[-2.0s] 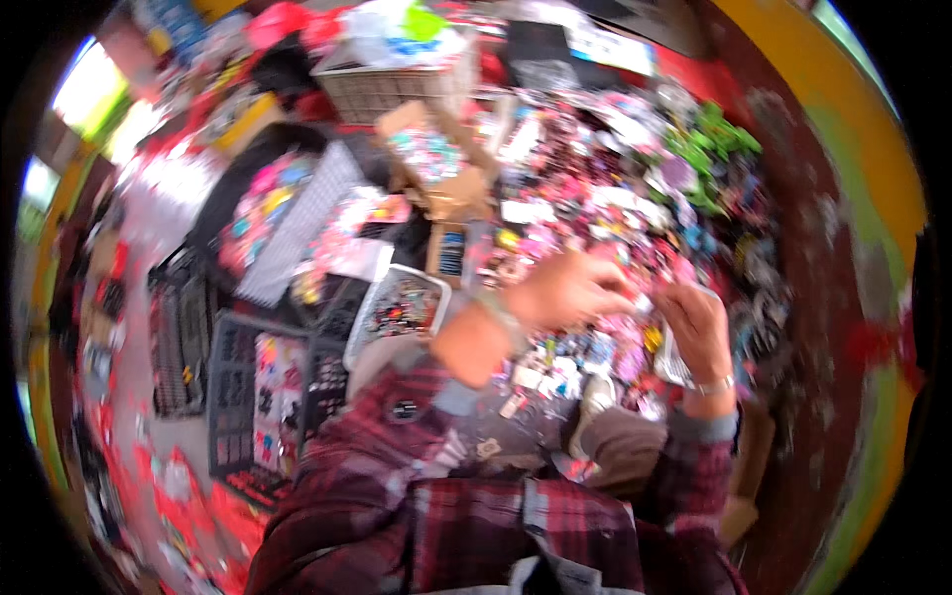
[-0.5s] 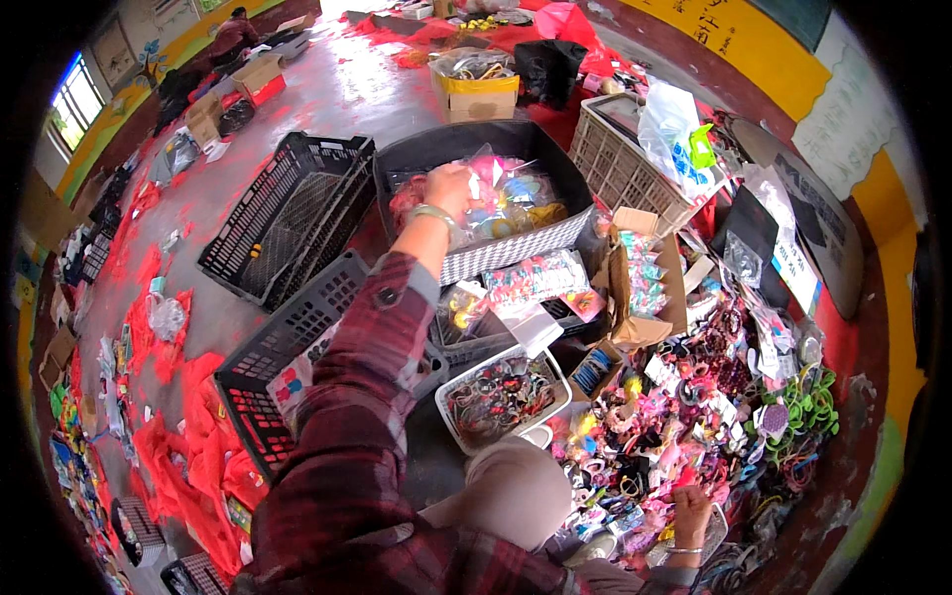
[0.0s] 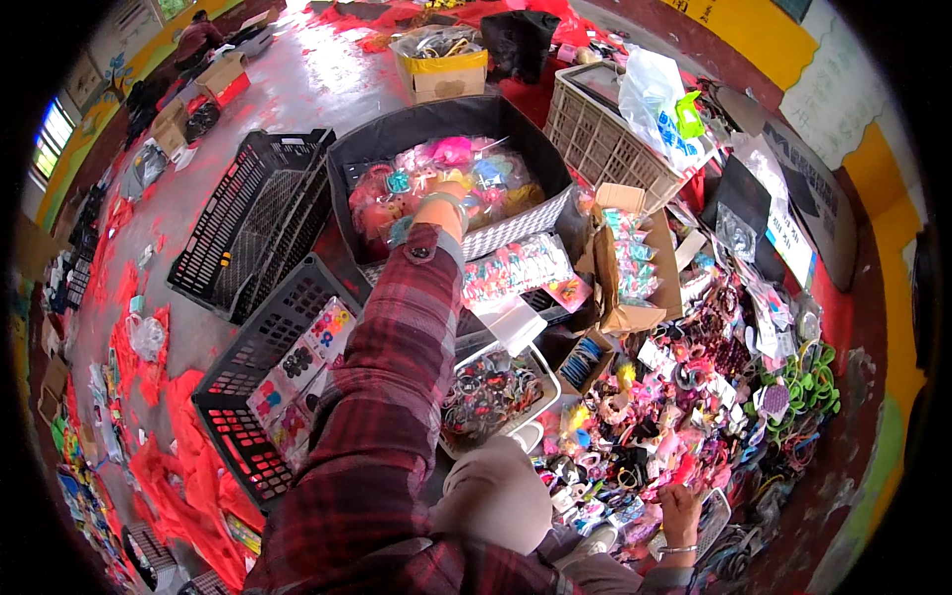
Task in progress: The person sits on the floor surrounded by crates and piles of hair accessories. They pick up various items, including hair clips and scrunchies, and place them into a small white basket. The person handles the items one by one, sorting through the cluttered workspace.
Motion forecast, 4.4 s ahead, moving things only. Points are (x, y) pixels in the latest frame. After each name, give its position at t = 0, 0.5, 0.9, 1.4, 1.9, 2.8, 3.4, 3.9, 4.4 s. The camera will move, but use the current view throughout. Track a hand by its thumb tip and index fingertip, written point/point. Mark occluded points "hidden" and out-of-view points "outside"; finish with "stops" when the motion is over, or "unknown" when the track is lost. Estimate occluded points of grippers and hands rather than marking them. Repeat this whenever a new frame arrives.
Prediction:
pale pink scrunchie with white tag: hidden hidden (628, 422) (628, 422) (612, 411) (727, 542) (739, 556) (741, 537) (727, 537)
left hand: (458, 180)/(458, 177) (469, 169)/(472, 173) (684, 355)/(669, 361) (601, 412)/(600, 408) (587, 424)/(595, 418) (733, 527)/(740, 520) (742, 542)/(744, 531) (743, 538)/(750, 527) (723, 545)/(728, 532)
right hand: (667, 491)/(663, 495) (654, 544)/(655, 540) outside outside outside/(630, 591) (745, 565)/(730, 547) (736, 576)/(743, 573) (739, 568)/(746, 553) (733, 556)/(728, 539)

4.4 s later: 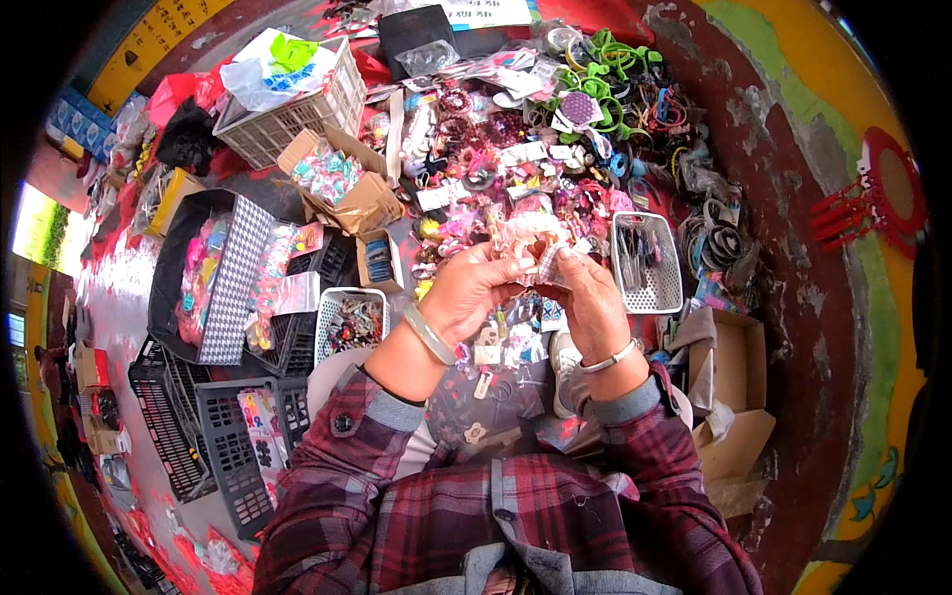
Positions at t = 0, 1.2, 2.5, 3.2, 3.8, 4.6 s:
pale pink scrunchie with white tag: (530, 245) (533, 309) (530, 311) (529, 286) (523, 281) (542, 253)
left hand: (523, 257)/(531, 241) (540, 296)/(540, 290) (531, 291)/(533, 286) (524, 261)/(538, 259) (509, 247)/(523, 236) (308, 352)/(311, 351)
right hand: (568, 251)/(543, 245) (559, 254)/(546, 263) (560, 251)/(540, 257) (545, 267)/(541, 256) (534, 250)/(527, 241) (541, 219)/(527, 219)

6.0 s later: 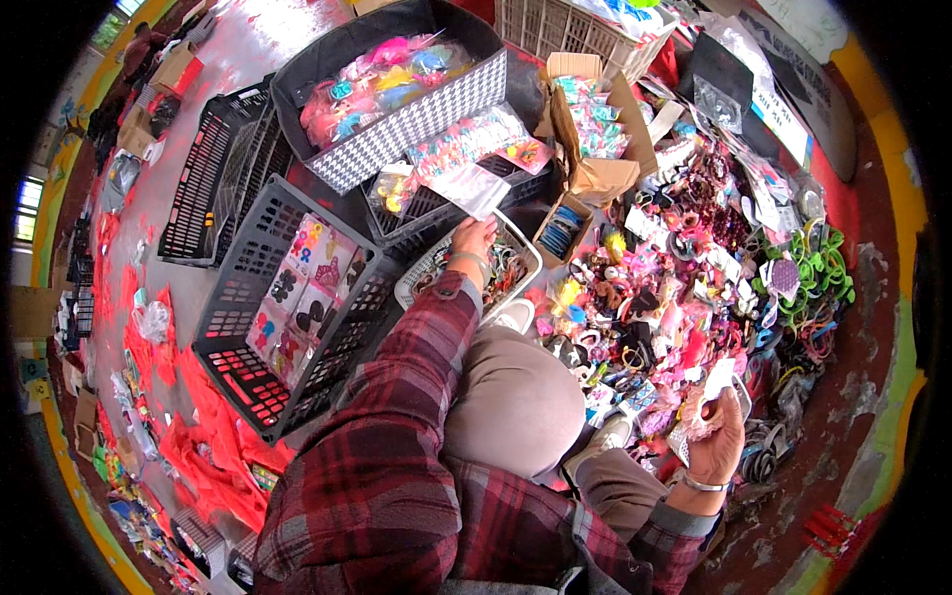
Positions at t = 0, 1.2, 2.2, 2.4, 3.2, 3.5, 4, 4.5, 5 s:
pale pink scrunchie with white tag: (699, 409) (696, 413) (692, 410) (691, 409) (647, 384) (555, 307) (500, 249) stops
left hand: (486, 217)/(482, 214) (487, 222)/(484, 219) (482, 207)/(493, 206) (475, 212)/(486, 210) (457, 215)/(473, 217) (454, 214)/(467, 219) (444, 217)/(456, 220) (461, 236)/(467, 230) (463, 236)/(471, 228)
right hand: (731, 390)/(723, 384) (729, 392)/(721, 388) (723, 389)/(714, 384) (721, 387)/(714, 386) (668, 356)/(661, 346) (562, 270)/(555, 273) (498, 208)/(494, 205) (500, 210)/(504, 202) (505, 205)/(503, 203)

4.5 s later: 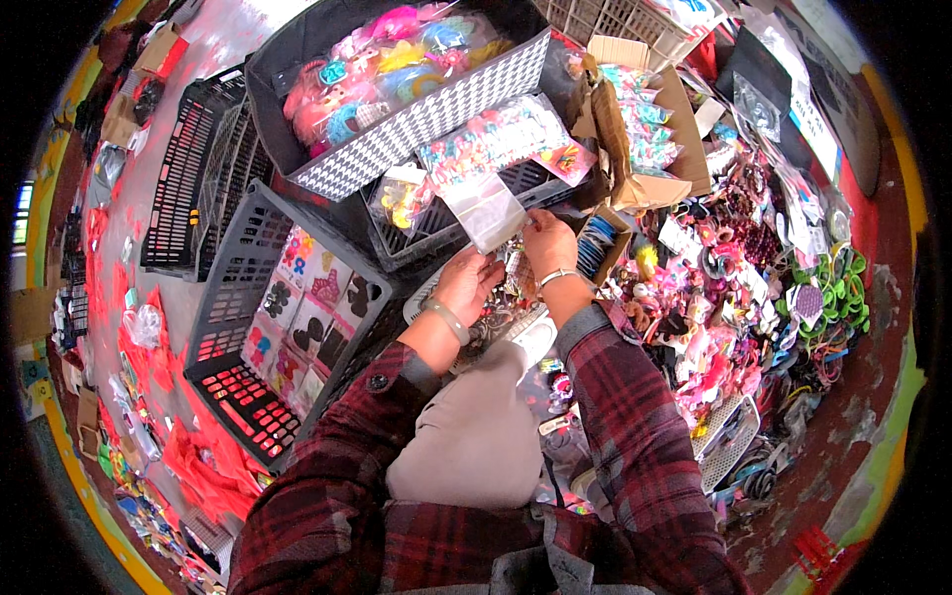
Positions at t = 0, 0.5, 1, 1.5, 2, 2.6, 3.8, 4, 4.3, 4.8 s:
pale pink scrunchie with white tag: (521, 271) (523, 271) (519, 270) (506, 270) (507, 268) (559, 310) (720, 526) (739, 558) (736, 553) (736, 541)
clear plastic zip bag: (485, 211) (486, 211) (484, 210) (485, 208) (489, 205) (491, 208) (759, 456) (769, 478) (749, 503) (752, 488)
left hand: (483, 255)/(490, 247) (485, 255)/(494, 244) (488, 256)/(496, 245) (493, 254)/(503, 243) (489, 241)/(494, 233) (481, 232)/(486, 227) (788, 456)/(796, 438) (790, 499)/(799, 480) (765, 522)/(770, 512) (769, 495)/(771, 490)
right hand: (529, 225)/(533, 213) (535, 221)/(533, 216) (527, 224)/(526, 213) (506, 218)/(504, 218) (519, 220)/(516, 222) (562, 267)/(560, 267) (714, 535)/(720, 533) (781, 526)/(789, 515) (771, 518)/(777, 505) (774, 501)/(773, 496)

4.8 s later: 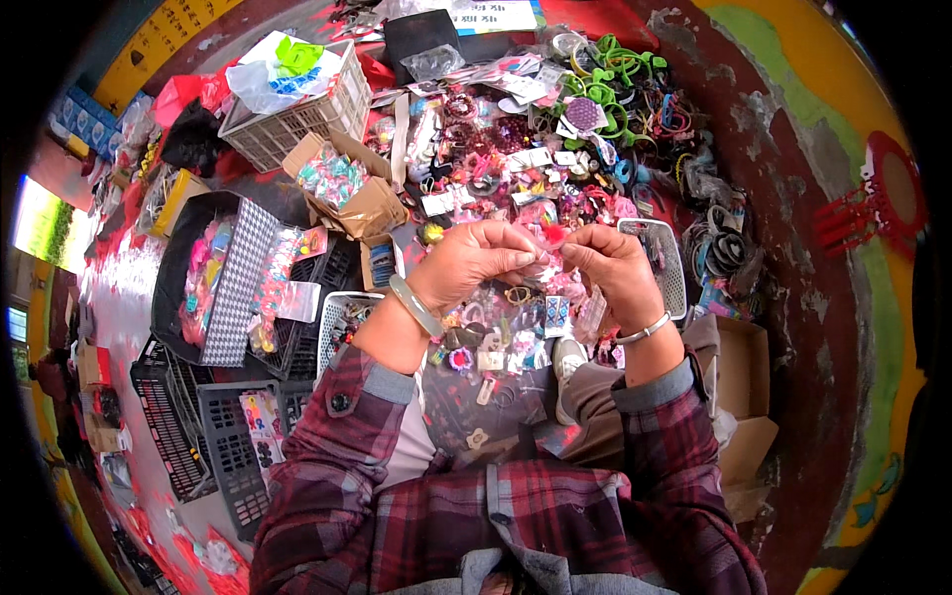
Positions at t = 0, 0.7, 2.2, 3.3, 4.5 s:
pale pink scrunchie with white tag: (593, 314) (602, 318) (581, 321) (541, 318) hidden
clear plastic zip bag: (538, 268) (530, 267) (519, 296) (524, 281) (530, 263)
left hand: (522, 255)/(531, 250) (514, 253)/(529, 253) (518, 265)/(516, 254) (512, 245)/(503, 252) (510, 268)/(514, 250)
right hand: (567, 250)/(564, 248) (573, 260)/(568, 267) (544, 272)/(546, 266) (534, 261)/(544, 253) (546, 262)/(555, 264)

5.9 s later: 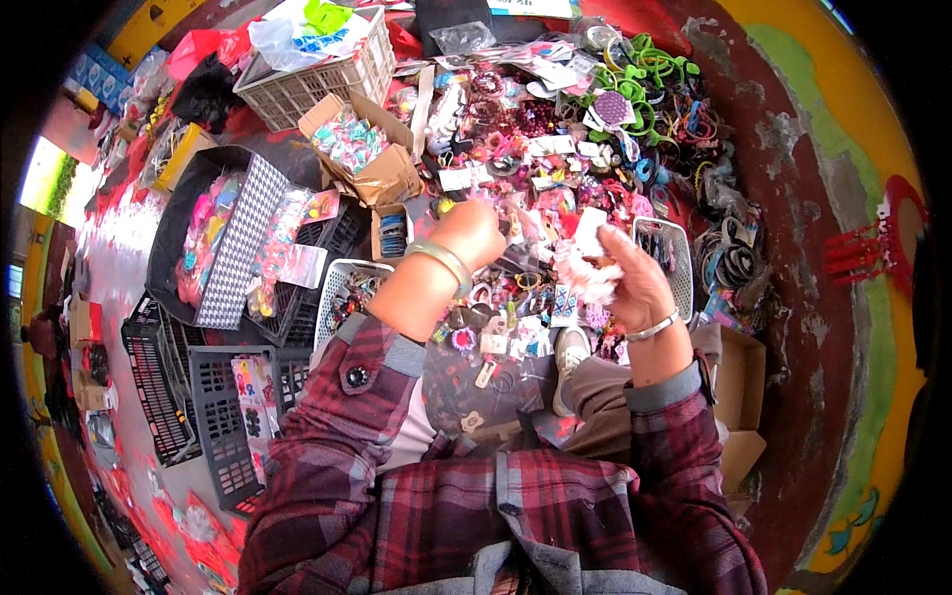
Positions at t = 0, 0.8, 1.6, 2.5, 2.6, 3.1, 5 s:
pale pink scrunchie with white tag: (586, 271) (605, 228) (559, 265) (568, 270) (568, 269) (561, 271) (573, 244)
clear plastic zip bag: (513, 238) (531, 242) (540, 271) (552, 273) (552, 272) (550, 275) (542, 196)
left hand: (493, 232)/(491, 232) (504, 237)/(501, 238) (529, 262)/(521, 265) (551, 281)/(560, 273) (550, 281)/(558, 274) (541, 276)/(547, 269) (549, 211)/(559, 227)
right hand: (604, 233)/(582, 228) (639, 235)/(636, 215) (560, 257)/(562, 250) (573, 244)/(575, 250) (570, 246)/(573, 252) (557, 275)/(563, 271) (588, 230)/(580, 208)

